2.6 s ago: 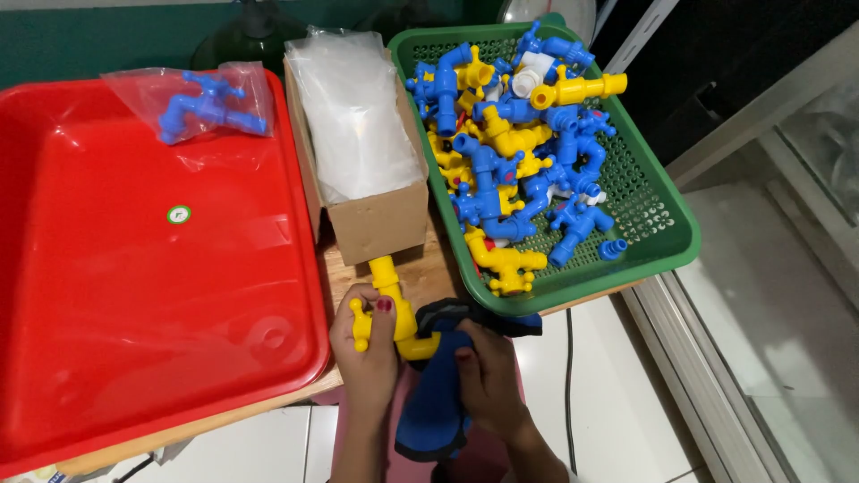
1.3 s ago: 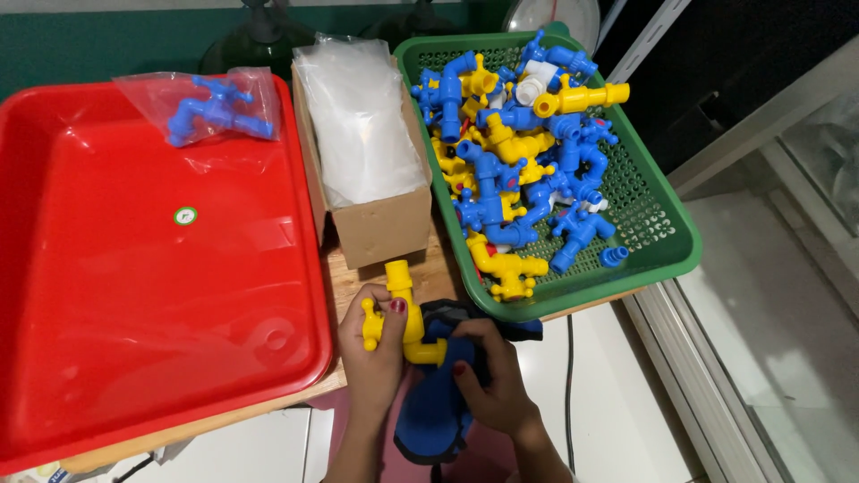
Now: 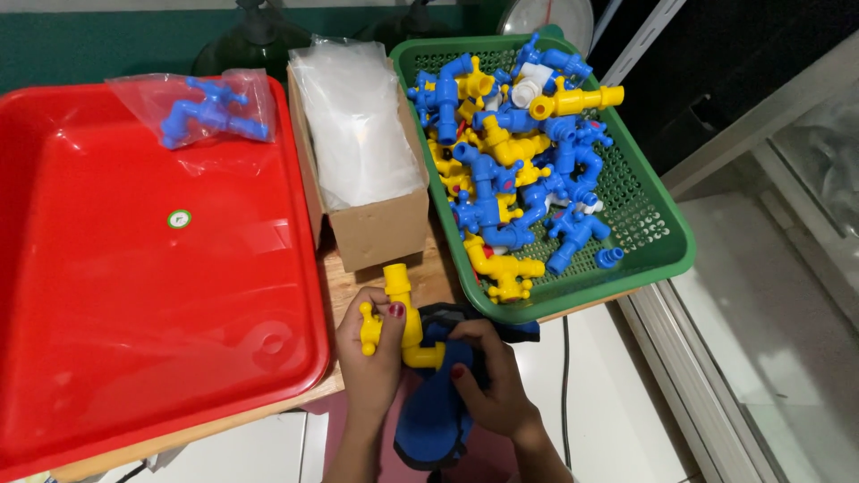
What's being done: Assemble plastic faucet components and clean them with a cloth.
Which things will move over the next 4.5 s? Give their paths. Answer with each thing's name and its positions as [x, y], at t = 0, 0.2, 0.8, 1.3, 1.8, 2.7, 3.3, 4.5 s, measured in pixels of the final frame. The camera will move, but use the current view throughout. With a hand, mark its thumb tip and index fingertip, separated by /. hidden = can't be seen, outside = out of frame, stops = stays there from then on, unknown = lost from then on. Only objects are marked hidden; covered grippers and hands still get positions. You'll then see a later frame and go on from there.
yellow plastic faucet: [407, 323] [406, 322] [406, 324] [408, 327] [406, 327] [414, 333] [414, 326] [425, 329]
left hand: [398, 308]/[393, 309] [398, 308]/[393, 309] [399, 309]/[395, 310] [398, 310]/[393, 310] [397, 312]/[394, 313] [405, 326]/[404, 323] [407, 314]/[402, 315] [412, 317]/[412, 320]
right hand: [456, 362]/[452, 339] [454, 361]/[451, 341] [455, 363]/[451, 343] [454, 364]/[449, 345] [455, 365]/[451, 344] [471, 348]/[445, 332] [476, 356]/[475, 357] [484, 347]/[487, 358]

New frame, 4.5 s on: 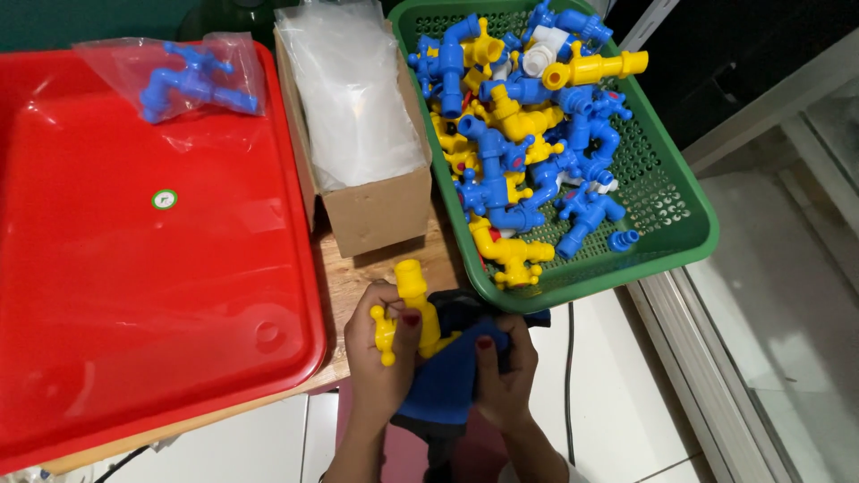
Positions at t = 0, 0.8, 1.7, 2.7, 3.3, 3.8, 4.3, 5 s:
yellow plastic faucet: [424, 319] [415, 313] [407, 318] [411, 340] [404, 327] [406, 336] [404, 323] [410, 325]
blue and black cloth: [447, 377] [451, 377] [439, 386] [437, 379] [429, 387] [434, 380] [427, 389] [426, 385]
left hand: [410, 308]/[410, 310] [397, 301]/[399, 301] [385, 305]/[390, 302] [387, 340]/[388, 351] [376, 315]/[382, 331] [381, 330]/[387, 342] [378, 302]/[385, 322] [381, 306]/[390, 328]
right hand: [487, 337]/[489, 348] [496, 336]/[486, 339] [462, 373]/[489, 333] [462, 340]/[451, 334] [442, 358]/[445, 334] [465, 329]/[442, 339] [432, 369]/[439, 344] [433, 376]/[444, 342]

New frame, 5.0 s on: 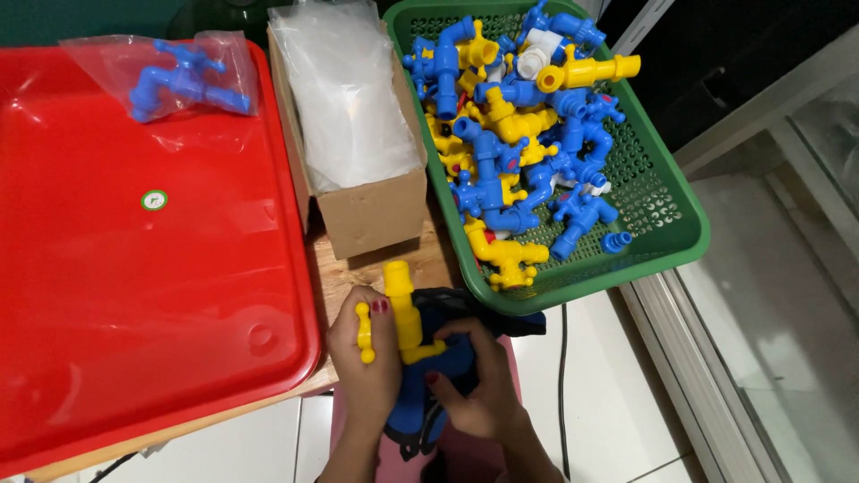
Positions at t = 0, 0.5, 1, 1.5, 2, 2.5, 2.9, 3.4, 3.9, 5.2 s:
yellow plastic faucet: [407, 321] [412, 335] [407, 329] [409, 335] [417, 330] [411, 330] [421, 331] [447, 335] [440, 383] [409, 373]
blue and black cloth: [423, 381] [434, 377] [424, 381] [430, 389] [427, 386] [423, 394] [419, 395] [450, 416] [500, 422] [456, 427]
left hand: [378, 302]/[387, 324] [387, 329]/[395, 335] [379, 311]/[387, 330] [377, 316]/[387, 337] [391, 309]/[392, 340] [386, 303]/[382, 334] [405, 300]/[398, 332] [417, 339]/[376, 260] [441, 465]/[443, 355] [438, 384]/[418, 363]
right hand: [430, 372]/[440, 339] [459, 341]/[444, 345] [429, 380]/[444, 343] [450, 361]/[443, 346] [445, 363]/[449, 349] [441, 381]/[442, 349] [426, 390]/[451, 356] [524, 379]/[483, 357] [526, 345]/[488, 367] [528, 380]/[491, 352]

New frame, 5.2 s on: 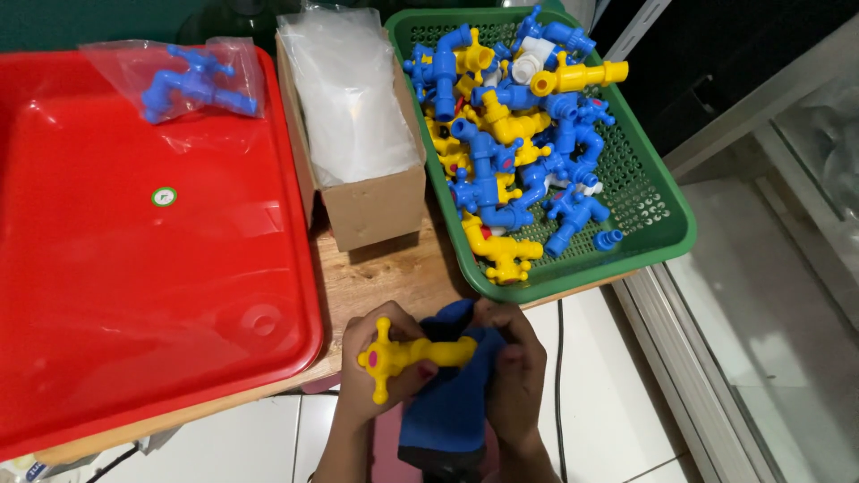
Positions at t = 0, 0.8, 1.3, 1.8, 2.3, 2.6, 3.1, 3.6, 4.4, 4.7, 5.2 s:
yellow plastic faucet: [407, 354] [410, 369] [395, 348] [400, 349] [403, 349] [403, 348] [406, 346] [406, 346] [410, 345] [411, 344] [411, 337]
blue and black cloth: [451, 400] [446, 399] [445, 384] [453, 377] [456, 376] [456, 374] [458, 374] [460, 375] [471, 375] stops
left hand: [435, 364]/[415, 345] [437, 375]/[418, 351] [422, 341]/[404, 331] [429, 341]/[406, 335] [432, 343]/[409, 335] [434, 342]/[411, 331] [435, 344]/[413, 329] [435, 340]/[415, 329] [436, 342]/[418, 327] [440, 341]/[417, 326] [436, 332]/[420, 319]
right hand: [518, 353]/[485, 333] [473, 370]/[465, 334] [454, 322]/[432, 315] [457, 320]/[428, 308] [462, 319]/[429, 308] [463, 319]/[431, 307] [466, 321]/[433, 306] [468, 320]/[434, 306] [481, 312]/[443, 314] stops

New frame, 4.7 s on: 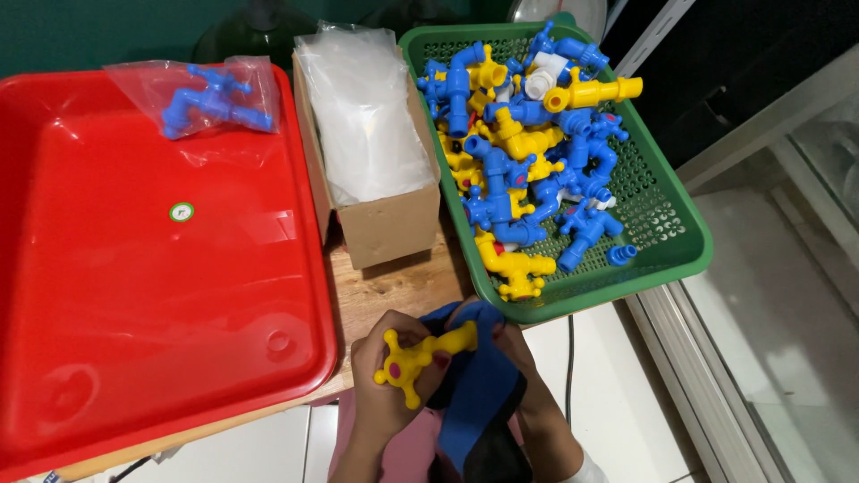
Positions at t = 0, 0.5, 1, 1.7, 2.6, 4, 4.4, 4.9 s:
right hand: [500, 326]/[452, 329] [495, 326]/[451, 323] [489, 321]/[450, 322] [489, 320]/[450, 322] [466, 349]/[446, 324] [469, 348]/[447, 324] [463, 353]/[446, 325] [457, 361]/[446, 328]

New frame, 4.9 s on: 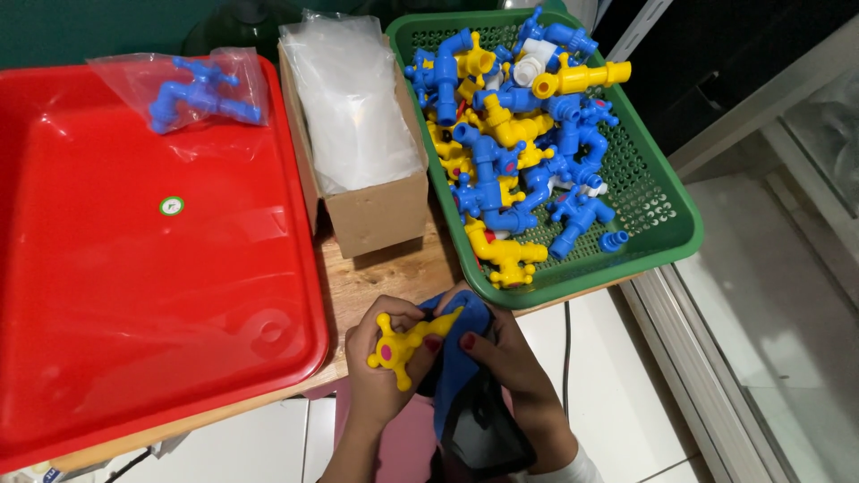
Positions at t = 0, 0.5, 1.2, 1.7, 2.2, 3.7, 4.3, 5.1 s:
yellow plastic faucet: [409, 342] [404, 349] [408, 353] [404, 333] [395, 323] [412, 342] stops
blue and black cloth: [466, 382] [449, 393] [447, 384] [453, 374] [439, 366] [451, 355] [457, 368] [451, 370]
left hand: [437, 339]/[420, 321] [411, 353]/[419, 326] [429, 345]/[424, 306] [417, 330]/[364, 263] [396, 327]/[403, 309] [406, 355]/[411, 325] [416, 349]/[414, 333] [402, 345]/[408, 335]
right hand: [449, 351]/[439, 320] [437, 351]/[432, 326] [435, 353]/[431, 324] [468, 293]/[443, 305] [419, 305]/[434, 284] [469, 301]/[439, 302] [475, 313]/[446, 304] [451, 333]/[442, 302]

